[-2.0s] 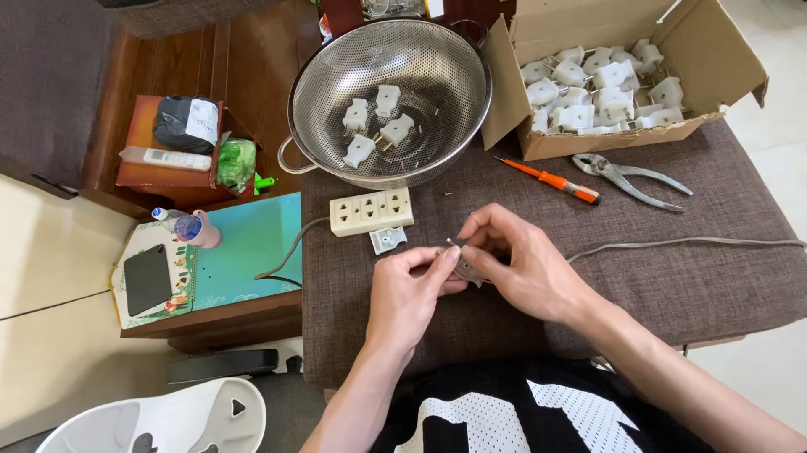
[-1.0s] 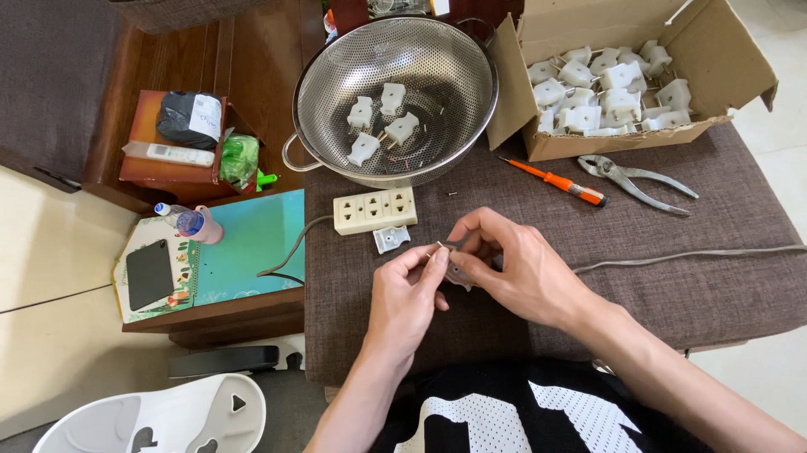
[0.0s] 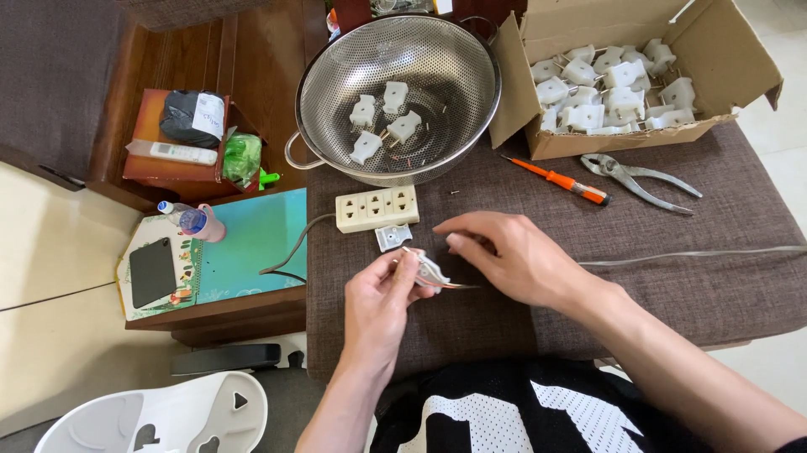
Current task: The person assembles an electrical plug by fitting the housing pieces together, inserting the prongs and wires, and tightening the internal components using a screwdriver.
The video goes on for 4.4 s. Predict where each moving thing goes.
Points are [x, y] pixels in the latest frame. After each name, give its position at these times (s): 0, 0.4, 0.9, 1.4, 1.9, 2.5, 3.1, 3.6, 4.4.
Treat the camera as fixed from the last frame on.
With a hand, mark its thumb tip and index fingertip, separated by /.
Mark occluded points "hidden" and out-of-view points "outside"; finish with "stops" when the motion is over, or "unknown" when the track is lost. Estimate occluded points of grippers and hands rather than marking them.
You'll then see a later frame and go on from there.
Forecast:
white plug body with prongs and grey cord: [427, 271] [417, 264] [437, 245] [443, 248] [442, 253] [437, 250] [425, 265] [452, 265] [464, 245]
white plug cover half: [393, 235] [393, 235] [393, 235] [393, 235] [393, 235] [393, 235] [393, 235] [458, 247] [498, 229]
left hand: [415, 256]/[427, 253] [399, 251]/[412, 250] [426, 231]/[427, 232] [437, 236]/[437, 231] [436, 243]/[438, 239] [419, 237]/[431, 242] [417, 252]/[420, 251] [445, 251]/[446, 247] [456, 228]/[457, 227]
right hand: [451, 239]/[436, 231] [428, 234]/[425, 249] [448, 259]/[446, 249] [451, 260]/[444, 239] [453, 259]/[440, 242] [463, 253]/[465, 250] [447, 258]/[433, 233] [470, 265]/[467, 253] [510, 224]/[494, 201]

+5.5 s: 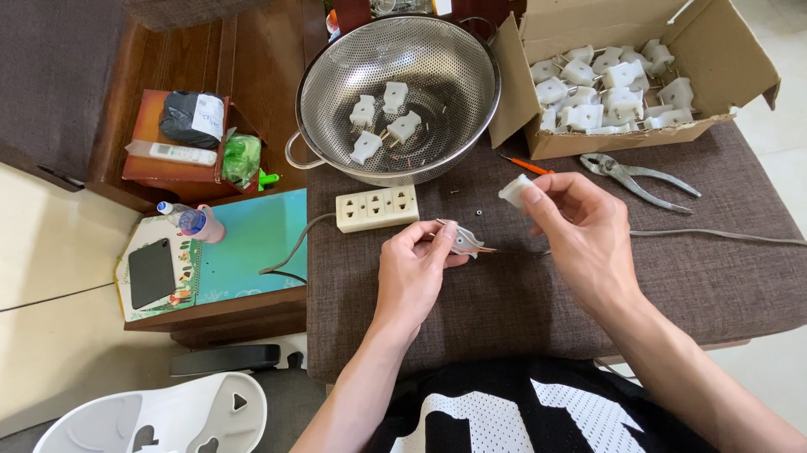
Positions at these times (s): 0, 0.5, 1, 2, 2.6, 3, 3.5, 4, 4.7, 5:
white plug body with prongs and grey cord: [464, 242] [460, 239] [456, 236] [458, 239] [454, 234] [452, 228] [446, 225] [444, 222] stops
white plug cover half: [516, 191] [533, 204] [482, 221] [462, 235] [455, 231] [453, 227] [446, 223] stops
tiny metal nut: [479, 213] [479, 213] [479, 213] [479, 213] [479, 213] [479, 213] [479, 213] [479, 215] [479, 218] [506, 200]
left hand: [454, 225]/[457, 226] [449, 222]/[452, 225] [449, 221]/[453, 226] [436, 214]/[453, 230] [458, 235]/[451, 218] [455, 233]/[442, 209] [452, 226]/[461, 221] [441, 224]/[453, 224] stops
right hand: [527, 191]/[529, 192] [533, 220]/[539, 192] [477, 237]/[485, 204] [458, 247]/[458, 221] [462, 247]/[459, 219] [463, 245]/[459, 251] [455, 246]/[449, 253] [480, 226]/[468, 207] [484, 224]/[487, 216] [510, 202]/[514, 198]

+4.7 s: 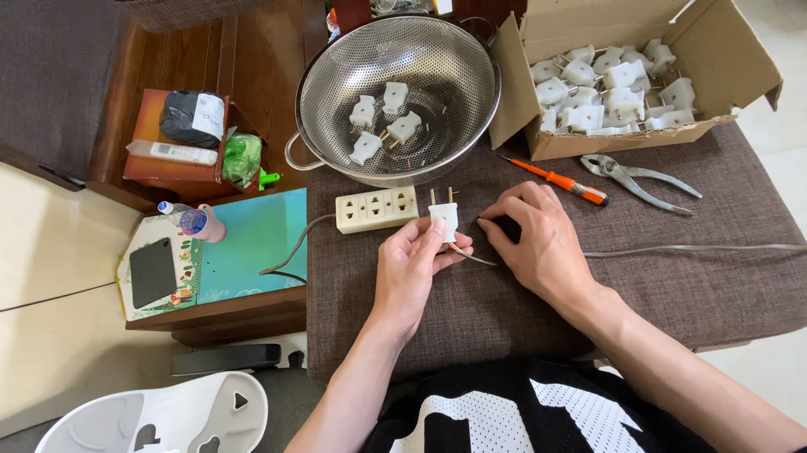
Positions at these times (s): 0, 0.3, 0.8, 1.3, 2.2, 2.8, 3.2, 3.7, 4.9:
white plug body with prongs and grey cord: [444, 219] [444, 218] [457, 220] [469, 225] [464, 220] [466, 220] [481, 228] [482, 226] [437, 219]
white plug cover half: [444, 219] [444, 218] [457, 219] [469, 225] [464, 220] [466, 220] [481, 228] [482, 226] [437, 219]
tiny metal nut: [479, 216] [507, 199] [487, 209] hidden hidden hidden hidden hidden hidden
left hand: [441, 222]/[454, 221] [442, 220]/[452, 218] [459, 226]/[459, 216] [474, 242]/[471, 224] [461, 237]/[468, 223] [459, 229]/[468, 216] [477, 235]/[482, 223] [475, 238]/[462, 209] [446, 226]/[438, 220]
right hand: [485, 223]/[488, 215] [511, 201]/[514, 197] [497, 216]/[491, 208] [480, 229]/[479, 228] [476, 236]/[467, 230] [481, 229]/[479, 213] [485, 224]/[482, 196] [487, 217]/[483, 195] [461, 226]/[447, 201]

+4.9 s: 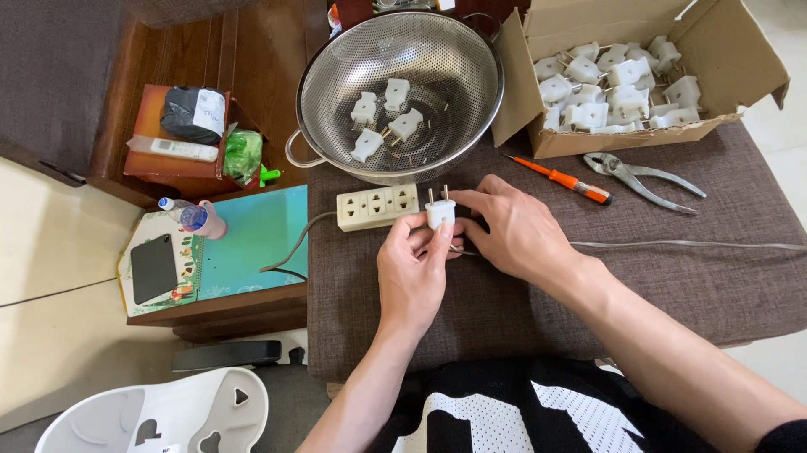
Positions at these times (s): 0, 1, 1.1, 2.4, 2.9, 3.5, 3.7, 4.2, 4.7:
white plug body with prongs and grey cord: [441, 215] [443, 216] [445, 216] [452, 218] [454, 219] [467, 224] [468, 224] [466, 221] [473, 222]
white plug cover half: [441, 215] [443, 216] [445, 216] [452, 218] [454, 219] [467, 224] [468, 224] [466, 221] [473, 222]
small metal screw: hidden hidden [463, 204] hidden [491, 230] hidden hidden hidden hidden
left hand: [450, 222]/[442, 216] [452, 223]/[443, 217] [453, 224]/[445, 217] [462, 228]/[453, 225] [462, 229]/[455, 225] [471, 242]/[467, 223] stops
right hand: [465, 223]/[451, 197] [471, 212]/[464, 204] [477, 208]/[470, 202] [493, 231]/[485, 224] [499, 235]/[498, 225] [481, 225]/[487, 223] [480, 228]/[486, 225] [479, 230]/[476, 229] [478, 226]/[487, 196]

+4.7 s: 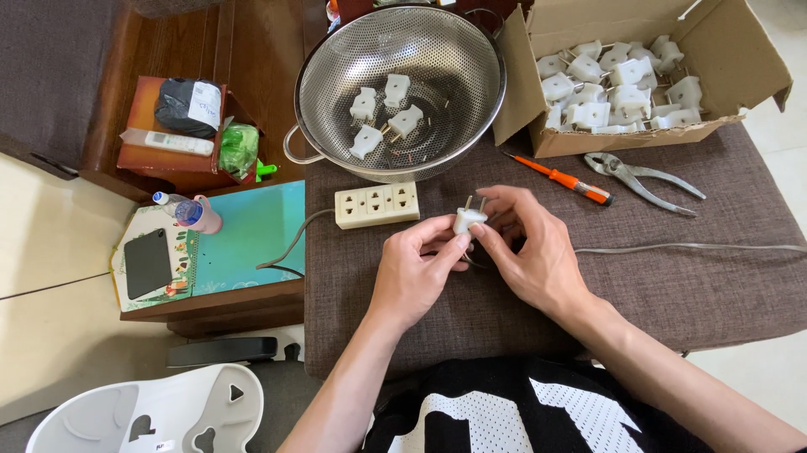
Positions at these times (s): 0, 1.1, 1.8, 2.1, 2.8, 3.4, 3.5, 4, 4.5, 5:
white plug body with prongs and grey cord: [470, 221] [440, 209] [439, 206] [440, 206] [443, 208] [455, 211] stops
white plug cover half: [470, 221] [440, 209] [439, 206] [440, 206] [442, 208] [453, 211] stops
orange screwdriver: [562, 179] [572, 185] [519, 208] [511, 214] [513, 216] [526, 212] stops
left hand: [468, 238]/[467, 220] [449, 216]/[447, 213] [448, 213]/[447, 211] [449, 214]/[447, 212] [454, 220]/[449, 219] [469, 227]/[452, 212] stops
right hand: [475, 225]/[485, 195] [572, 197]/[583, 174] [536, 205]/[530, 199] [523, 214]/[519, 204] [520, 221]/[525, 219] [548, 197]/[546, 207] [544, 206]/[552, 195] [543, 207]/[545, 204] [543, 202]/[550, 211] [540, 207]/[541, 207]

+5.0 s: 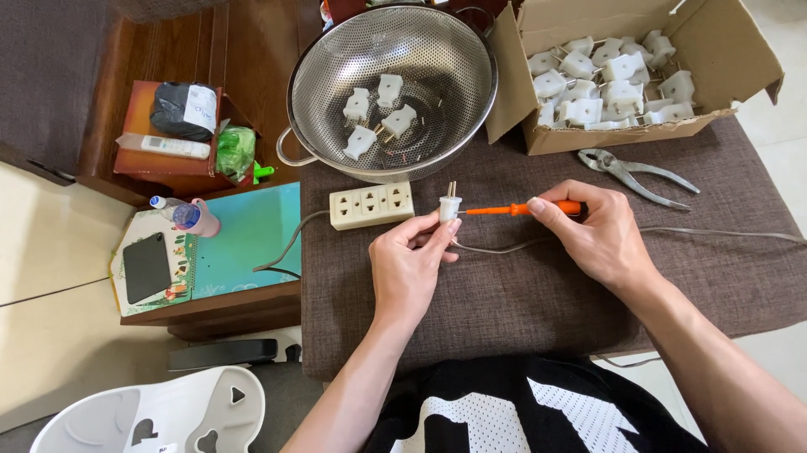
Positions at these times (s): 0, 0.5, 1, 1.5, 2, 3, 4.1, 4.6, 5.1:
orange screwdriver: [521, 209] [521, 208] [522, 210] [543, 192] [542, 196] [526, 204] [516, 207] [520, 199] [515, 206]
left hand: [460, 224]/[445, 208] [459, 225]/[445, 208] [459, 225]/[446, 208] [455, 221]/[452, 211] [454, 223]/[453, 215] [461, 215]/[450, 202] [455, 210]/[444, 203] stops
right hand: [535, 203]/[536, 204] [527, 204]/[528, 198] [532, 199]/[531, 205] [577, 170]/[568, 195] [575, 177]/[564, 196] [544, 196]/[543, 193] [530, 202]/[530, 202] [533, 196]/[533, 191] [526, 201]/[526, 196]

